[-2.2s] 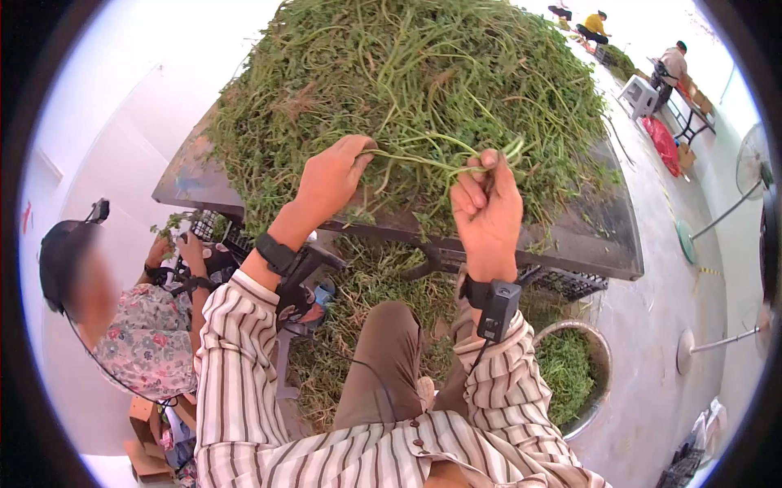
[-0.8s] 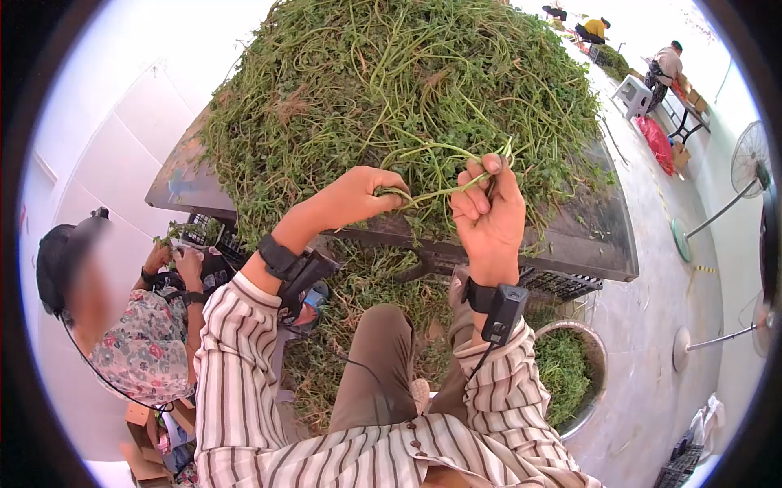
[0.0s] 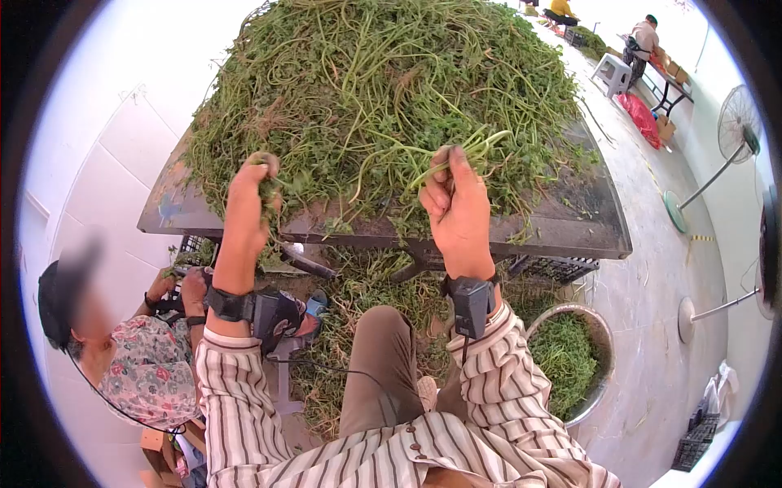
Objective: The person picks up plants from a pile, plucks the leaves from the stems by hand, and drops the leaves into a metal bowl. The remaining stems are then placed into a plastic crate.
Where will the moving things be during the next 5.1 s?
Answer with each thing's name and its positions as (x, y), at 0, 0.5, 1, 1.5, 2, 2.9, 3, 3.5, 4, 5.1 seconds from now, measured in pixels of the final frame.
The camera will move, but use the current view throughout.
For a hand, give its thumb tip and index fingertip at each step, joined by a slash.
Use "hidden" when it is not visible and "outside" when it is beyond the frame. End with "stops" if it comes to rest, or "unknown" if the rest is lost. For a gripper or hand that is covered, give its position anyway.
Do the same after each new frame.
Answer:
bunch of bare green stems: (462, 156) (413, 144) (390, 137) (558, 170) (598, 341) (568, 351) (565, 352) (548, 357) stops
handful of plucked leaves: (270, 198) (276, 226) (283, 256) (250, 304) (278, 321) (284, 339) (282, 337) (384, 334) (586, 339) hidden
left hand: (263, 166)/(271, 170) (404, 200)/(369, 182) (266, 212)/(280, 203) (239, 270)/(247, 284) (266, 293)/(270, 308) (270, 310)/(277, 322) (269, 308)/(275, 321) (383, 286)/(382, 298) (581, 344)/(602, 323) (553, 238)/(580, 210)
right hand: (465, 150)/(446, 161) (391, 185)/(381, 181) (409, 168)/(399, 191) (597, 243)/(591, 240) (626, 356)/(636, 352) (410, 320)/(403, 296) (404, 331)/(398, 312) (481, 348)/(477, 305) (598, 323)/(588, 309) (531, 365)/(537, 361)

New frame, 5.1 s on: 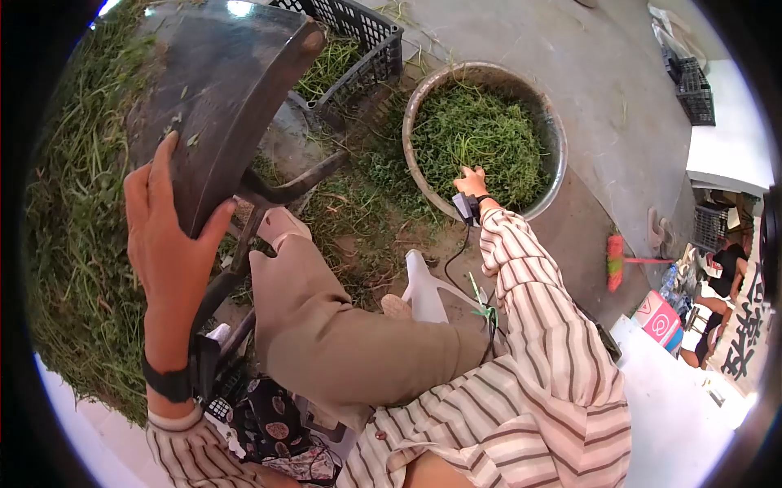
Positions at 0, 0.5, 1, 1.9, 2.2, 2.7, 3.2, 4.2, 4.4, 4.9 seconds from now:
bunch of bare green stems: (468, 149) (468, 149) (483, 159) (501, 129) (400, 58) hidden hidden hidden hidden hidden
single bare green stem: hidden hidden hidden hidden hidden hidden (451, 69) (381, 28) hidden hidden
left hand: (213, 204)/(172, 135) (204, 209)/(172, 137) (209, 203)/(177, 131) (237, 154)/(195, 85) (237, 159)/(195, 80) (239, 170)/(191, 87) (245, 171)/(180, 102) (245, 171)/(193, 86) (251, 149)/(199, 69) (214, 375)/(166, 365)
right hand: (456, 181)/(459, 167) (452, 188)/(454, 170) (479, 174)/(479, 170) (501, 133)/(500, 129) (406, 55)/(403, 51) (427, 84)/(431, 80) (438, 94)/(452, 83) (375, 65)/(374, 48) (348, 58)/(341, 40) (255, 332)/(231, 314)

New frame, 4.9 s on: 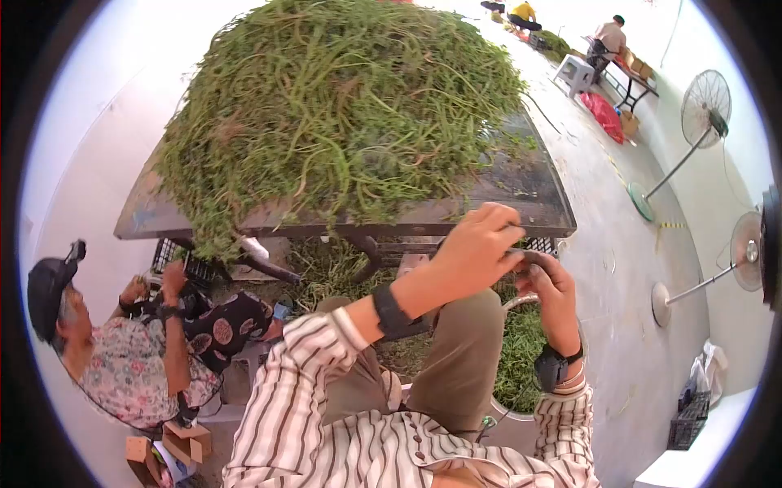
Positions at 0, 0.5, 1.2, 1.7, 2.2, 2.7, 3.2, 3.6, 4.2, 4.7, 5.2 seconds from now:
forked green plant sprig: hidden hidden (320, 140) (319, 137) (325, 162) (326, 201) (330, 175) (283, 190) (262, 169) (292, 172) (289, 183)
left hand: (513, 257)/(519, 233) (295, 299)/(291, 286) (310, 177)/(303, 159) (288, 144)/(294, 151) (301, 186)/(303, 186) (317, 218)/(317, 218) (324, 198)/(324, 208) (259, 249)/(269, 250) (248, 216)/(257, 220) (273, 213)/(279, 219) (267, 223)/(273, 230)
right hand: (534, 269)/(522, 258) (221, 332)/(206, 326) (391, 144)/(378, 135) (375, 148)/(362, 144) (340, 151)/(336, 166) (330, 171)/(338, 178) (344, 160)/(351, 170) (351, 156)/(348, 161) (320, 169)/(318, 177) (298, 202)/(299, 197) (330, 178)/(325, 166)

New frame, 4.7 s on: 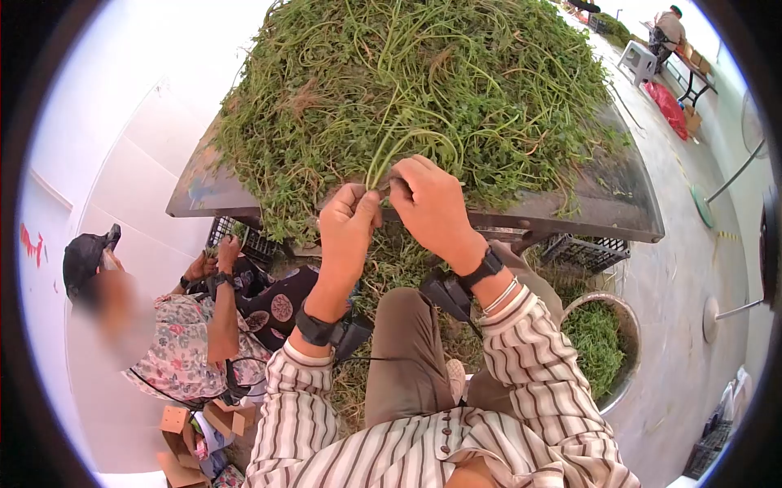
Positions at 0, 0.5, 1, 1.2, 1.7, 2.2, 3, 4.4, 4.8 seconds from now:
forked green plant sprig: (393, 144) (391, 156) (379, 156) (380, 163) (378, 149) (402, 161) (395, 186) (597, 277) (671, 316)
left hand: (370, 190)/(375, 198) (364, 202)/(369, 210) (346, 201)/(353, 208) (341, 201)/(349, 208) (340, 202)/(349, 210) (359, 208)/(366, 217) (364, 220)/(365, 225) (538, 276)/(548, 261) (490, 254)/(504, 226)
right hand: (402, 180)/(401, 173) (443, 155)/(435, 140) (438, 164)/(434, 156) (441, 161)/(441, 157) (469, 139)/(453, 141) (462, 150)/(453, 148) (436, 170)/(432, 157) (572, 277)/(560, 252) (674, 312)/(664, 304)

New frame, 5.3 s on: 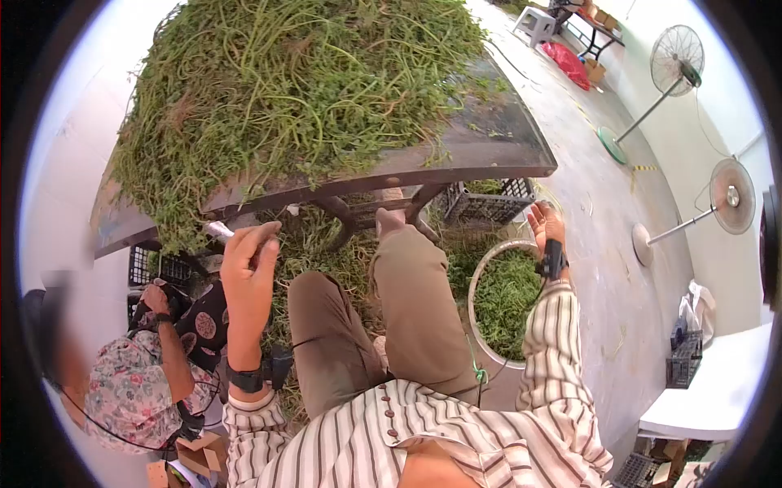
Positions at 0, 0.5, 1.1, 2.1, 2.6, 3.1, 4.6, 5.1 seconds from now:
plant sprig with pale root: hidden hidden hidden hidden (274, 185) (304, 152) (321, 141) (311, 138)
left hand: (272, 242)/(272, 227) (249, 205)/(251, 190) (240, 188)/(238, 180) (225, 184)/(224, 185) (268, 192)/(271, 187) (247, 111)/(243, 101) (221, 55)/(228, 54) (210, 82)/(214, 87)
right hand: (543, 204)/(541, 203) (424, 158)/(401, 157) (310, 135)/(296, 137) (308, 134)/(296, 136) (269, 167)/(264, 175) (308, 132)/(295, 138) (325, 130)/(310, 136) (321, 129)/(307, 134)

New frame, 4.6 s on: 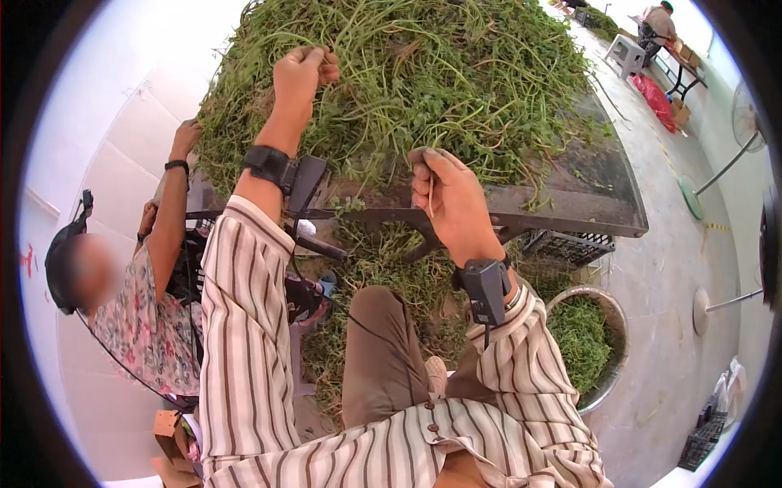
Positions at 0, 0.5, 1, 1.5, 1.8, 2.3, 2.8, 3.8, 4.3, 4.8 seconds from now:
plant sprig with pale root: (428, 165) (417, 158) (435, 141) (450, 134) (455, 137) (471, 140) (475, 139) (482, 136) (479, 133) (475, 132)
tangled clump of leafy plants: hidden hidden (396, 124) (421, 115) (434, 67) (500, 91) (501, 92) hidden hidden hidden
small tuft of leafy plants: hidden hidden hidden hidden hidden hidden (424, 120) (522, 79) hidden hidden
loose leafy sprig: hidden hidden hidden hidden hidden hidden hidden hidden (395, 43) (444, 4)
left hand: (319, 49)/(327, 49) (305, 75)/(309, 81) (398, 155)/(372, 100) (399, 114)/(397, 104) (420, 50)/(407, 55) (516, 49)/(498, 22) (414, 137)/(415, 102) (503, 67)/(495, 61) (390, 48)/(399, 47) (440, 56)/(443, 27)
right hand: (433, 153)/(416, 157) (428, 150)/(413, 154) (443, 144)/(435, 144) (460, 142)/(454, 143) (465, 145)/(460, 146) (482, 145)/(474, 146) unknown

